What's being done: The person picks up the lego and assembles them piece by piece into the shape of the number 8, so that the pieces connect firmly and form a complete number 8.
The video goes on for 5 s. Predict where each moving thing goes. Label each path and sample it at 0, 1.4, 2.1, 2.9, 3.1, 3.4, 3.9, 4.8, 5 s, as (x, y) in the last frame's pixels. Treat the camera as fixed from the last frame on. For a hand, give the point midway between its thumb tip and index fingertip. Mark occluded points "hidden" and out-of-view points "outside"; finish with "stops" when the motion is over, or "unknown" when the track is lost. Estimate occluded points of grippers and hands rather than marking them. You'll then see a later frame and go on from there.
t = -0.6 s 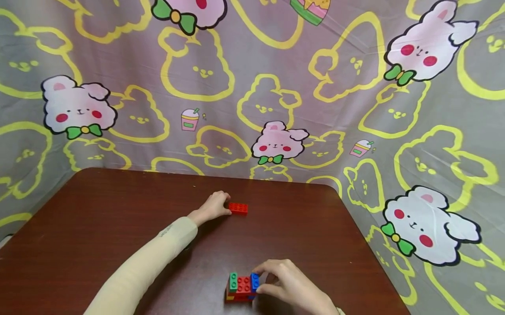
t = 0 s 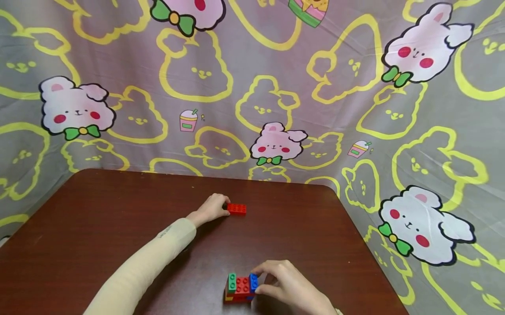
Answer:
red 2x4 lego brick: (237, 209) (233, 217) (235, 229) (236, 243) (236, 247) (237, 250) (239, 254) (242, 265) (243, 267)
left hand: (229, 210) (224, 220) (227, 232) (227, 247) (228, 250) (228, 253) (230, 257) (233, 269) (234, 271)
right hand: (251, 285) (251, 284) (251, 284) (251, 284) (252, 284) (251, 285) (255, 275) (252, 267) (253, 270)

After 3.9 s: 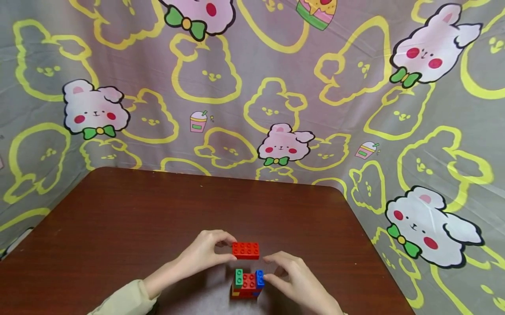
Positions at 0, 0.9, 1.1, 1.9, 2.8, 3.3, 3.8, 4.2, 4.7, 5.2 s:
red 2x4 lego brick: (245, 250) (249, 260) (250, 263) (250, 270) (250, 274) (250, 274) (249, 275) (249, 275) (249, 275) (248, 265)
left hand: (237, 253) (240, 264) (241, 266) (242, 275) (241, 279) (239, 282) (238, 283) (238, 283) (240, 282) (238, 270)

